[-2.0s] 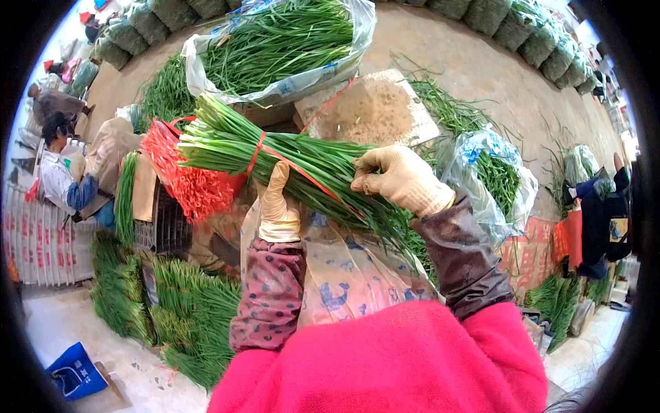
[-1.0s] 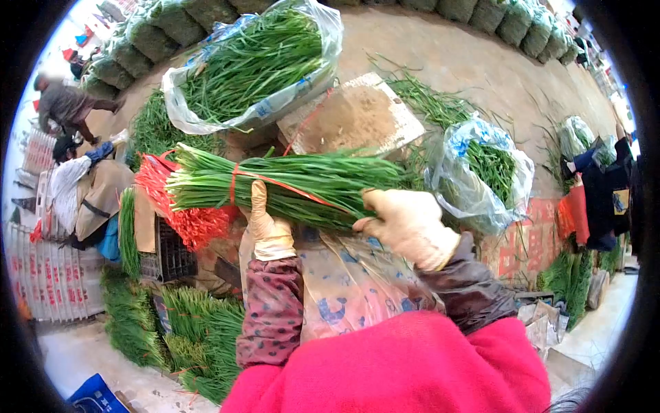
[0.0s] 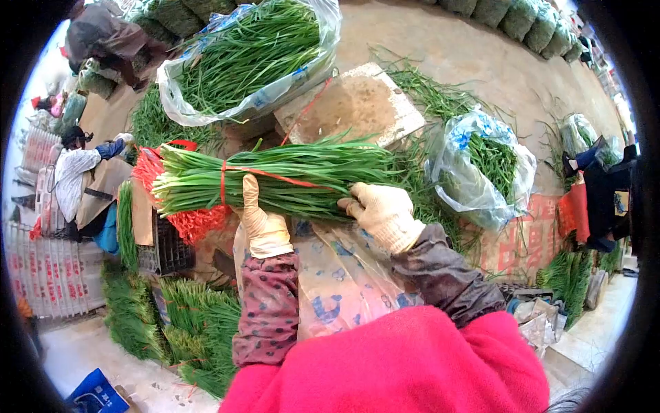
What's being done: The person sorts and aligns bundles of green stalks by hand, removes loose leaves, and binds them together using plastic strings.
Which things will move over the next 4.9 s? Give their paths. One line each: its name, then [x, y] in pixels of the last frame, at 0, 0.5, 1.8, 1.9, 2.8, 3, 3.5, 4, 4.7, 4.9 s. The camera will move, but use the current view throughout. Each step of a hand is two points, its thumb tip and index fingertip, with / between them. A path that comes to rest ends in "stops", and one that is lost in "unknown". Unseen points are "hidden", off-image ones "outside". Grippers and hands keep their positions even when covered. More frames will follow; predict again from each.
bundle of green stalks tied with red string: [273, 180] [269, 184] [253, 161] [254, 160] [239, 191] [241, 189] [239, 193] [239, 197] [260, 205] [290, 205]
left hand: [243, 180]/[246, 168] [238, 183]/[245, 170] [273, 184]/[289, 152] [269, 194]/[280, 151] [290, 219]/[271, 171] [299, 216]/[278, 168] [292, 213]/[276, 174] [285, 215]/[270, 174] [297, 227]/[283, 181] [306, 225]/[291, 178]
right hand: [340, 209]/[356, 198] [434, 259]/[437, 244] [247, 220]/[264, 81] [248, 217]/[271, 72] [256, 211]/[207, 196] [258, 212]/[214, 194] [245, 215]/[220, 199] [249, 209]/[223, 196] [266, 222]/[274, 225] [320, 240]/[323, 243]

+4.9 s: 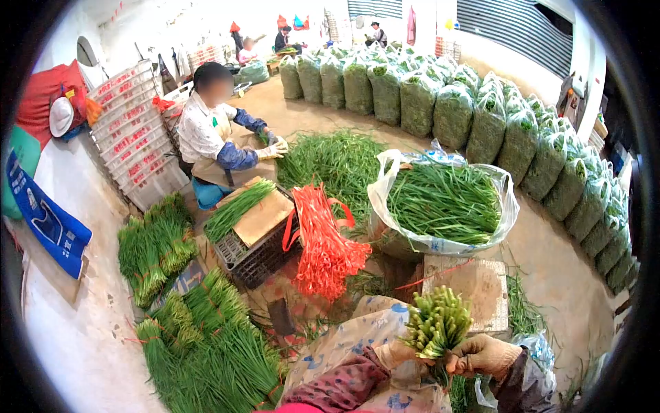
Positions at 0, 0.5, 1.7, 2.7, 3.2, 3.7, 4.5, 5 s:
bundle of green stalks tied with red string: [439, 336] [444, 331] [308, 269] [231, 299] [218, 313] [221, 315] [227, 318] [171, 327]
left hand: [432, 353]/[441, 319] [439, 351]/[443, 311] [333, 295]/[306, 264] [228, 298]/[225, 285] [197, 319]/[200, 308] unknown
right hand: [454, 366]/[447, 369] [485, 367]/[488, 334] [454, 365]/[462, 330] outside outside outside outside [351, 361]/[343, 351]

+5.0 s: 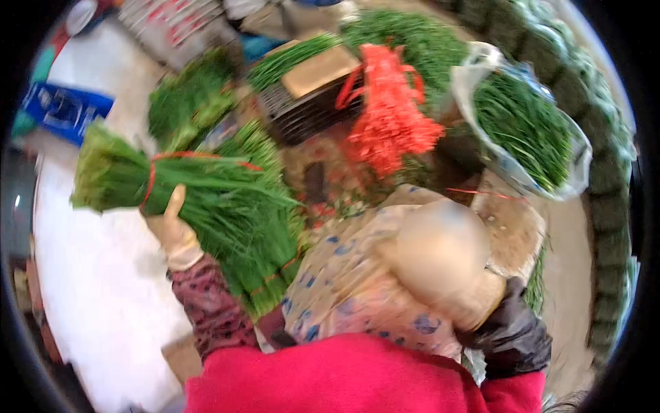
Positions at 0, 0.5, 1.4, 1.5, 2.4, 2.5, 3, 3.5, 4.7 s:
bundle of green stalks tied with red string: [186, 186] [136, 254] [173, 224] [174, 213] [180, 215] [180, 215] [180, 215] [180, 215] hidden
left hand: [178, 187]/[152, 174] [142, 251]/[110, 232] [174, 224]/[148, 222] [176, 215]/[152, 216] [290, 204]/[283, 193] [299, 179]/[297, 175] [332, 136]/[332, 131] [344, 152]/[339, 144] [277, 106]/[288, 91]
right hand: [409, 266]/[402, 250] [441, 260]/[435, 246] [430, 261]/[425, 246] [431, 264]/[424, 246] [433, 279]/[437, 253] [434, 280]/[437, 253] [449, 268]/[447, 246] [454, 265]/[450, 246] [494, 218]/[499, 205]

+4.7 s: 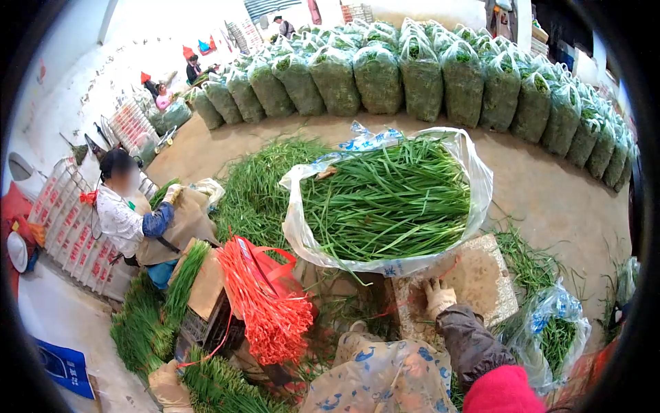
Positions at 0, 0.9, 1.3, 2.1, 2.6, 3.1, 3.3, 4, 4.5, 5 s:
red plastic string: [213, 350] [373, 331] [459, 297] [451, 310] stops
loose bunch of green stalks: hidden hidden hidden hidden hidden hidden hidden [424, 234] [434, 229] [420, 211]
left hand: [175, 377]/[173, 365] outside outside/[534, 377] [504, 412]/[535, 394] outside/[530, 398] [473, 304]/[491, 275] [425, 246]/[426, 222] [440, 259]/[446, 223] [430, 243]/[440, 218] [421, 224]/[421, 200]
right hand: [430, 299]/[427, 281] outside [459, 300]/[453, 295] [472, 290]/[472, 291] [481, 285]/[484, 284] [465, 232]/[487, 226] [466, 238]/[470, 236] [475, 236]/[476, 235] [477, 235]/[478, 238] [480, 242]/[487, 227]

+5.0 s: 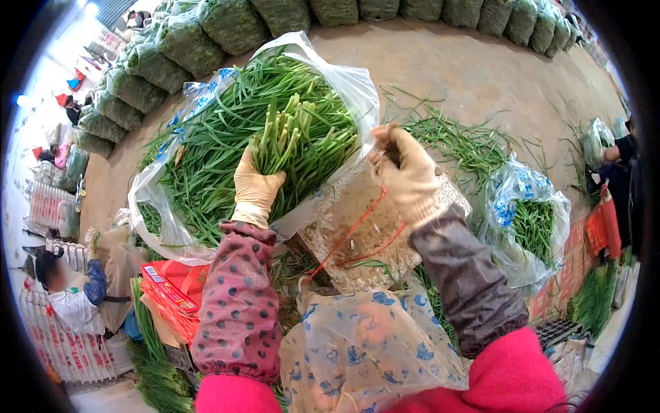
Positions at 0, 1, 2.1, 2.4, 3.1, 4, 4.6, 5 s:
loose bunch of green stalks: [270, 155] [262, 148] [206, 124] [297, 264] [364, 328] [470, 180] [507, 328] [451, 391]
left hand: [282, 168]/[269, 139] [270, 191]/[257, 173] [357, 193]/[361, 168] [282, 282]/[332, 190] [435, 336]/[412, 285] [459, 263]/[421, 205] [468, 337]/[504, 306] [451, 375]/[469, 359]
right hand: [371, 160]/[376, 135] [239, 149]/[250, 122] [203, 42]/[214, 24] [389, 173]/[420, 125] [509, 318]/[520, 266] [441, 208]/[441, 190] [495, 283]/[496, 265] outside

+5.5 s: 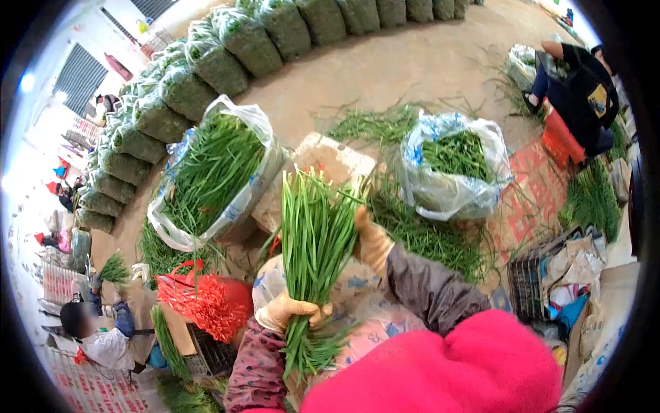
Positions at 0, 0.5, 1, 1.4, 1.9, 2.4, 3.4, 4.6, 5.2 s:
loose bunch of green stalks: [312, 258] [327, 282] [324, 278] [331, 280] [336, 274] [321, 274] [325, 287] [321, 296] [322, 292]
left hand: [314, 309]/[330, 295] [318, 326]/[336, 309] [319, 333]/[329, 315] [322, 331]/[326, 310] [318, 317]/[316, 284] [300, 322]/[306, 282] [294, 325]/[315, 301] [291, 331]/[308, 308] [301, 346]/[304, 310]
right hand: [362, 210]/[325, 210] [386, 194]/[376, 194] [349, 248]/[341, 225] [388, 219]/[382, 209] [403, 243]/[402, 201] [363, 247]/[354, 237] [366, 235]/[373, 239] [328, 264]/[341, 253] [377, 262]/[363, 252]

